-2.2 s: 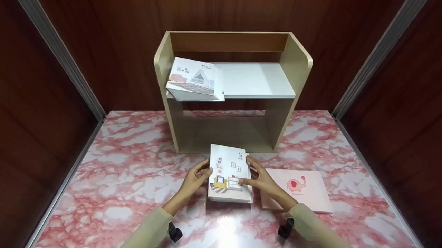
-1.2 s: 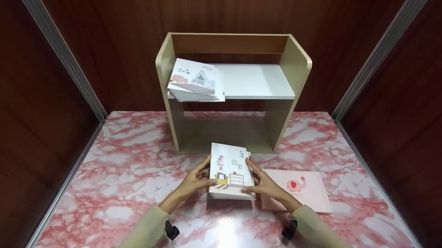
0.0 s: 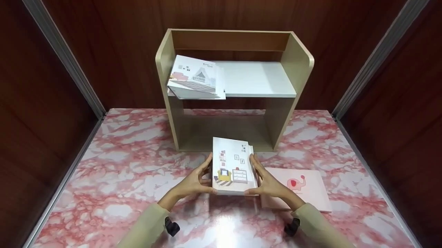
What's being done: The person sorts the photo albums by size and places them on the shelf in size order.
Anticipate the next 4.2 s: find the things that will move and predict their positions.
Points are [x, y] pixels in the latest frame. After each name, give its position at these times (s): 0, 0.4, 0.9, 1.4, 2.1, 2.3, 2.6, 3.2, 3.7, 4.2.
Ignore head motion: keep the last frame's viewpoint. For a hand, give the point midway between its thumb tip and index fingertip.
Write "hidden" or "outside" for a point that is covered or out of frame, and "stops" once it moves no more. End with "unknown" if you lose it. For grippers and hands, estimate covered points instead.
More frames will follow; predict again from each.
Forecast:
white photo album with yellow armchair cover: [233, 165] [233, 162] [234, 159] [236, 158] [238, 155] [238, 154] [239, 153] [239, 151] [240, 150] [241, 148]
right hand: [251, 171] [251, 171] [252, 169] [254, 169] [256, 167] [256, 166] [258, 165] [258, 164] stops

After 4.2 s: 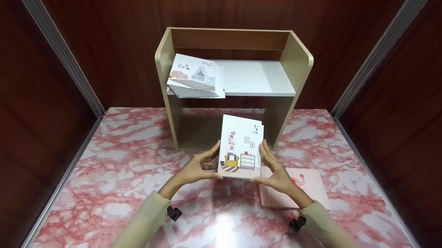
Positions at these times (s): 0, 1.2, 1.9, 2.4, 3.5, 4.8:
white photo album with yellow armchair cover: [240, 147] [244, 141] [245, 138] [246, 137] [249, 130] [249, 120]
left hand: [224, 157] [226, 153] [228, 150] [228, 150] [230, 145] [231, 137]
right hand: [259, 161] [264, 156] [266, 154] [267, 153] [270, 148] [270, 139]

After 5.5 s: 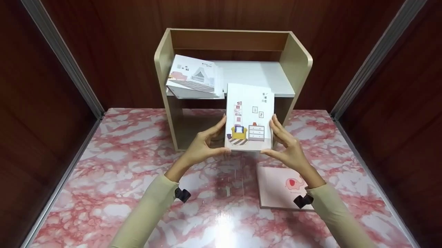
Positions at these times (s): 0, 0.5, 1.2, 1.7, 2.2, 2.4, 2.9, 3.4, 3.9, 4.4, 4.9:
white photo album with yellow armchair cover: [249, 117] [249, 116] [250, 112] [251, 109] [252, 108] [252, 106] [252, 105] [252, 104] [252, 101] stops
left hand: [231, 132] [232, 132] [232, 128] [233, 127] [234, 126] [234, 124] [235, 122] [235, 120] stops
right hand: [270, 136] [271, 134] [274, 130] [275, 127] [277, 126] [278, 125] [278, 123] stops

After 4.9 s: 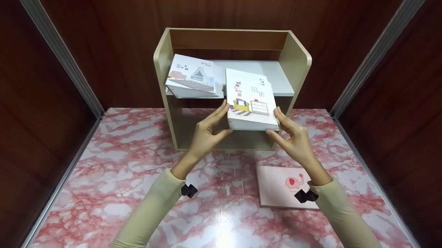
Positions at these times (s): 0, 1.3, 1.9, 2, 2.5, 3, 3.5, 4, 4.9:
white photo album with yellow armchair cover: [250, 99] [249, 93] [248, 91] [249, 91] [248, 89] [248, 88] [248, 86] [247, 85] [246, 83]
left hand: [234, 116] [234, 110] [232, 105] [233, 105] [233, 103] [234, 101] [233, 99] [234, 97] [233, 95]
right hand: [275, 119] [275, 114] [275, 110] [275, 110] [273, 108] [273, 107] [272, 104] [272, 102] [271, 99]

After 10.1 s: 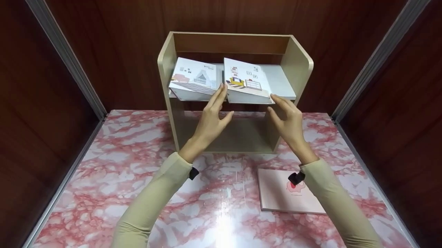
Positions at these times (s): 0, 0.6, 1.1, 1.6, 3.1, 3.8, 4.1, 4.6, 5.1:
left hand: [233, 96] [232, 99] [233, 104] [234, 108] [240, 121] [243, 127] [244, 129] [246, 133] [247, 135]
right hand: [273, 99] [274, 103] [275, 106] [276, 111] [278, 122] [281, 127] [283, 126] [283, 128] [285, 130]

